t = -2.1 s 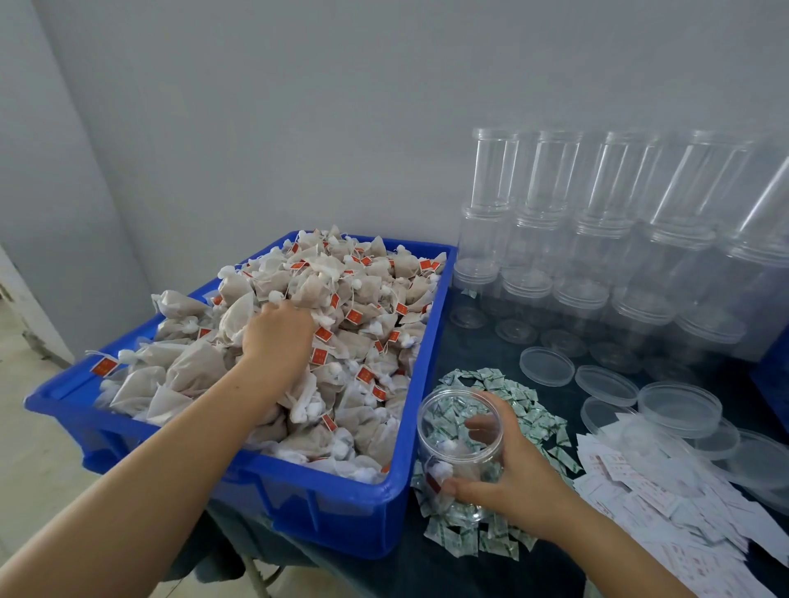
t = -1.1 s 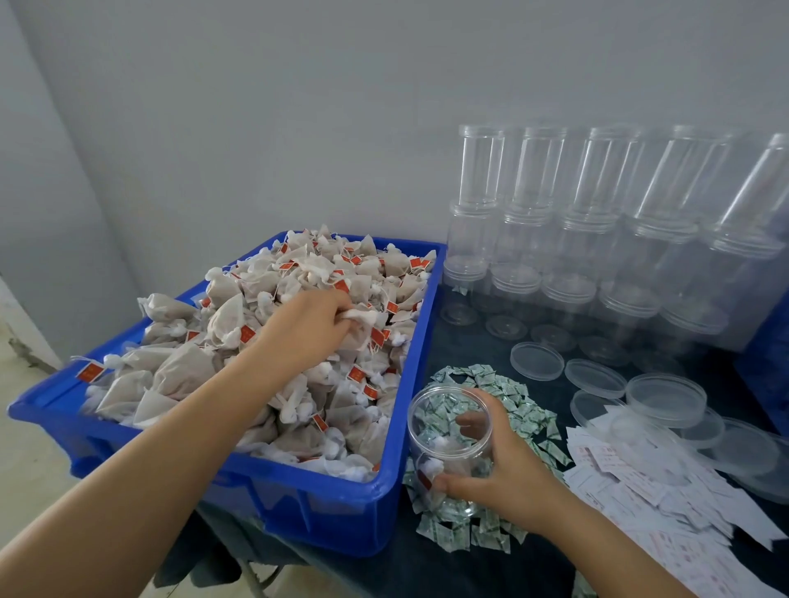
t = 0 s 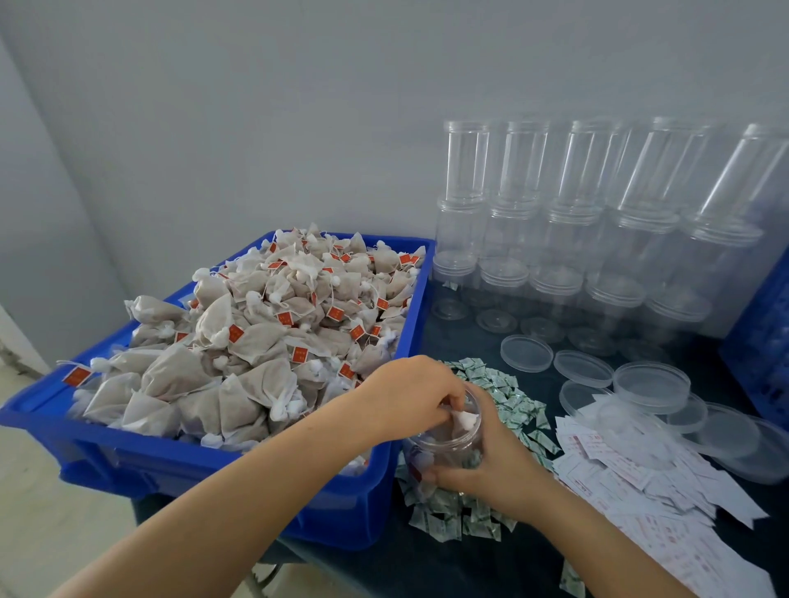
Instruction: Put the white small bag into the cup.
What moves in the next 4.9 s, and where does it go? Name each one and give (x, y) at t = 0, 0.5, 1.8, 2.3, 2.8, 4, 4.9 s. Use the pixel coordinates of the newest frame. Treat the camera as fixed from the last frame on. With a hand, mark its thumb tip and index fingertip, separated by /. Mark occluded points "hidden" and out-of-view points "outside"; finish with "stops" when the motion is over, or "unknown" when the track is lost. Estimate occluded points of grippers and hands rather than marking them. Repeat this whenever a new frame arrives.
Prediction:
white tea bag with red tag: (459, 427) (455, 457) hidden hidden hidden hidden hidden
white tea bag with red tag: hidden hidden hidden hidden hidden (440, 407) (445, 456)
left hand: (452, 402)/(462, 405) (450, 424)/(466, 437) (310, 337)/(328, 322) (259, 344)/(269, 334) (269, 336)/(282, 335) (453, 389)/(461, 379) (456, 438)/(465, 447)

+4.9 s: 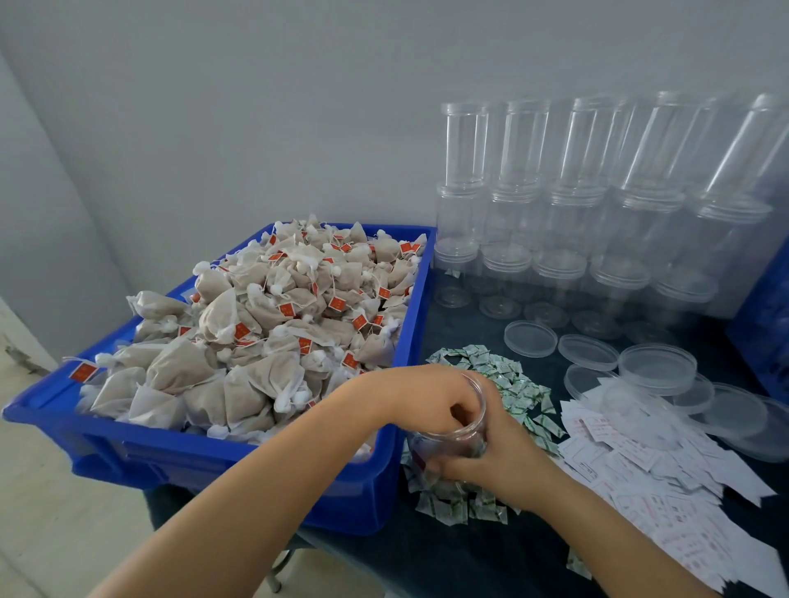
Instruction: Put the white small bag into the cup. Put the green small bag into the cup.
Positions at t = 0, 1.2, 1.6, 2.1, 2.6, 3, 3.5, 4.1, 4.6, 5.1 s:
clear plastic cup: (448, 434) (441, 430) (442, 429) (441, 430) (442, 434) (444, 436) (447, 434) (449, 436) (456, 433) (554, 445)
white tea bag with red tag: (221, 317) hidden hidden hidden (349, 327) (432, 365) (452, 415) (456, 430) (462, 432) (552, 441)
left hand: (461, 423)/(470, 433) (246, 320)/(253, 288) (237, 331)/(239, 311) (258, 330)/(267, 321) (350, 308)/(355, 304) (435, 344)/(442, 340) (447, 390)/(461, 366) (460, 405)/(459, 407) (464, 393)/(475, 404) (495, 360)/(498, 341)

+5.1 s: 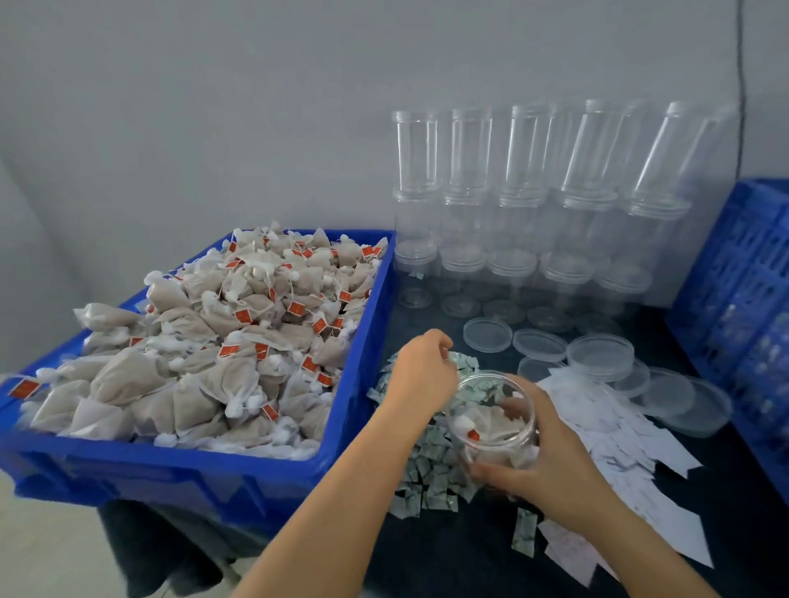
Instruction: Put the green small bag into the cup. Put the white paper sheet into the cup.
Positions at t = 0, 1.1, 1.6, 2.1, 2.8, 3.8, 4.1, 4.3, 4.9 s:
clear plastic cup: (492, 432) (533, 446) (532, 446) (533, 448) (530, 447) (703, 428) (720, 443) (716, 454) (700, 457)
white tea bag with red tag: (489, 428) (531, 439) (529, 438) (532, 444) hidden hidden hidden hidden hidden
small green sachet: hidden hidden hidden (518, 401) (527, 443) hidden hidden hidden hidden
left hand: (445, 355)/(448, 338) (440, 380)/(439, 389) (476, 360)/(487, 362) (513, 397)/(522, 403) (505, 407)/(514, 415) (573, 419)/(550, 402) (594, 437)/(562, 416) (592, 436)/(572, 423) (559, 410)/(550, 415)
right hand: (471, 482)/(498, 381) (510, 488)/(546, 390) (509, 488)/(544, 392) (506, 485)/(537, 396) (499, 484)/(528, 410) (674, 466)/(747, 377) (688, 472)/(764, 391) (681, 478)/(764, 399) (662, 493)/(727, 404)

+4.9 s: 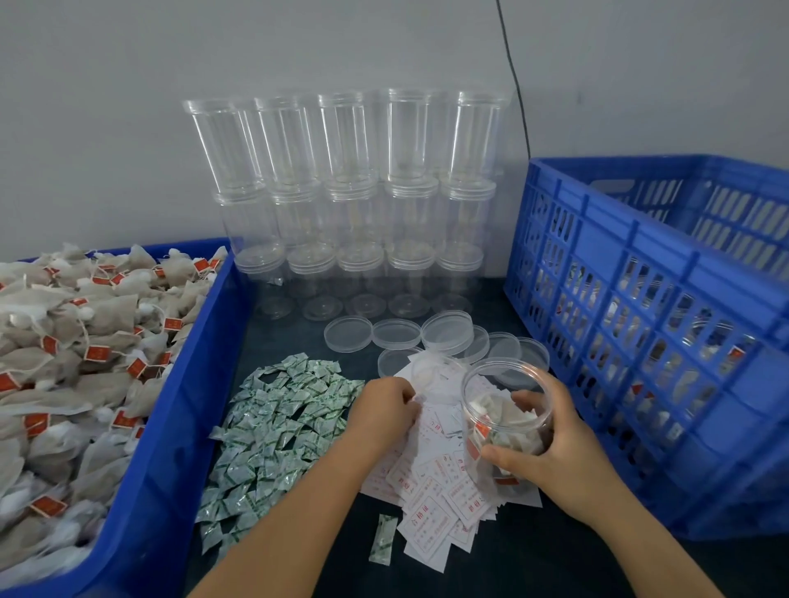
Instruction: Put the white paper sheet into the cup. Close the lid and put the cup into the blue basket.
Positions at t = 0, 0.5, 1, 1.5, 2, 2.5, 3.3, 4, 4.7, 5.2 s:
clear plastic cup: (507, 423) (480, 421) (474, 426) (473, 424) (477, 424) (479, 428) (471, 431) (465, 424) (605, 243) (724, 85)
small green sachet: hidden hidden hidden hidden hidden hidden hidden hidden (587, 277) (687, 84)
white paper slip: (415, 402) (413, 355) (491, 383) (415, 369) (426, 346) (497, 413) (478, 427) hidden hidden hidden
left hand: (414, 398)/(409, 404) (401, 354)/(404, 333) (466, 411)/(471, 392) (414, 376)/(410, 378) (429, 348)/(422, 349) (494, 394)/(462, 407) (489, 502)/(440, 368) (498, 484)/(456, 362) (566, 381)/(542, 290) (531, 318)/(525, 272)
right hand: (483, 465)/(520, 369) (456, 467)/(491, 367) (441, 468)/(477, 376) (445, 459)/(482, 366) (453, 464)/(493, 370) (447, 466)/(485, 366) (459, 477)/(494, 342) (460, 449)/(438, 334) (616, 228)/(558, 176) (702, 55)/(746, 31)

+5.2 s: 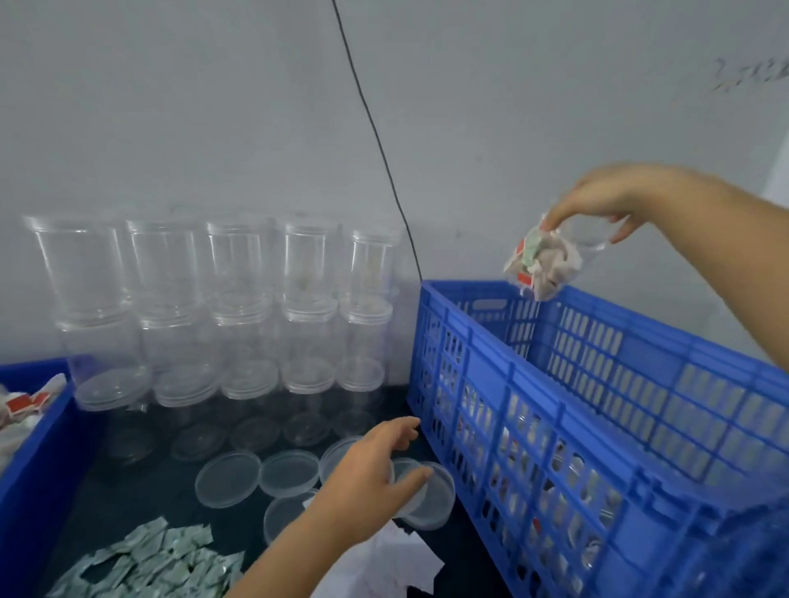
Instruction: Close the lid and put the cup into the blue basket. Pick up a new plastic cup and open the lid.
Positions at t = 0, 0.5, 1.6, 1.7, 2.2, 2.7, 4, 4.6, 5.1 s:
clear plastic cup: (557, 250) (524, 328) hidden hidden hidden hidden hidden hidden hidden
clear plastic cup: (240, 264) (240, 264) (240, 264) (240, 264) (240, 264) (240, 264) (226, 294) (215, 530) (217, 559)
clear plastic lid: (237, 226) (237, 226) (237, 226) (237, 226) (237, 226) (237, 226) (239, 226) (263, 513) (275, 540)
left hand: (432, 464)/(423, 410) (421, 443)/(420, 404) (406, 454)/(411, 423) (398, 456)/(403, 427) (345, 512)/(346, 476) (155, 531)/(166, 485) (124, 472)/(126, 416) outside/(206, 496) outside/(208, 508)
right hand: (539, 229)/(564, 214) (515, 324)/(527, 297) (505, 368)/(504, 351) (533, 346)/(518, 336) (454, 214)/(438, 211) (189, 239)/(209, 197) (163, 231)/(221, 186) (202, 476)/(203, 481) (233, 478)/(235, 503)

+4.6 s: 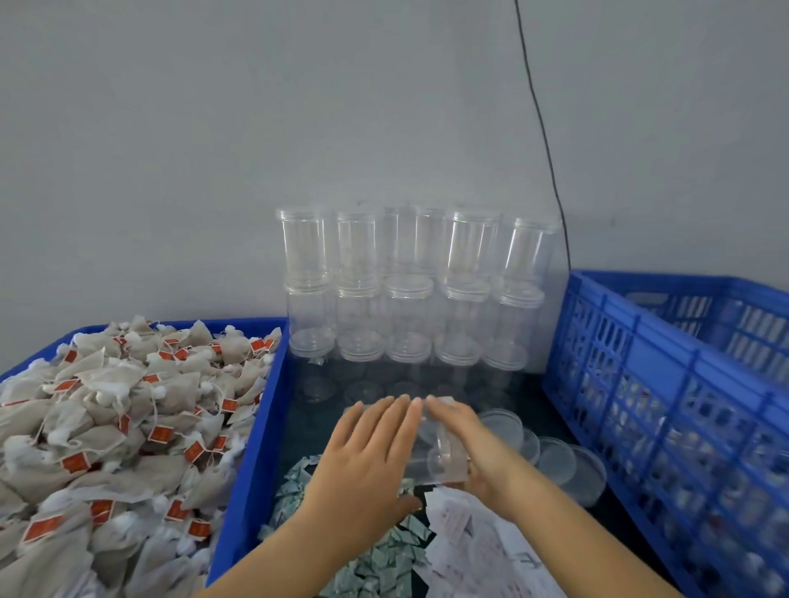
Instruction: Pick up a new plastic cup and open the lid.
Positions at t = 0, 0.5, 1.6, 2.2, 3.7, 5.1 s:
clear plastic cup: (417, 449) (411, 474) (406, 446) (412, 456) (402, 469) (393, 432)
clear plastic lid: (454, 444) (456, 470) (450, 447) (462, 460) (452, 472) (526, 408)
left hand: (427, 534)/(409, 423) (420, 536)/(406, 434) (424, 513)/(411, 400) (415, 520)/(416, 419) (422, 566)/(418, 453) (414, 476)/(386, 392)
right hand: (422, 402)/(406, 411) (426, 414)/(421, 436) (461, 379)/(464, 364) (433, 435)/(430, 428) (440, 432)/(430, 466) (505, 421)/(536, 389)

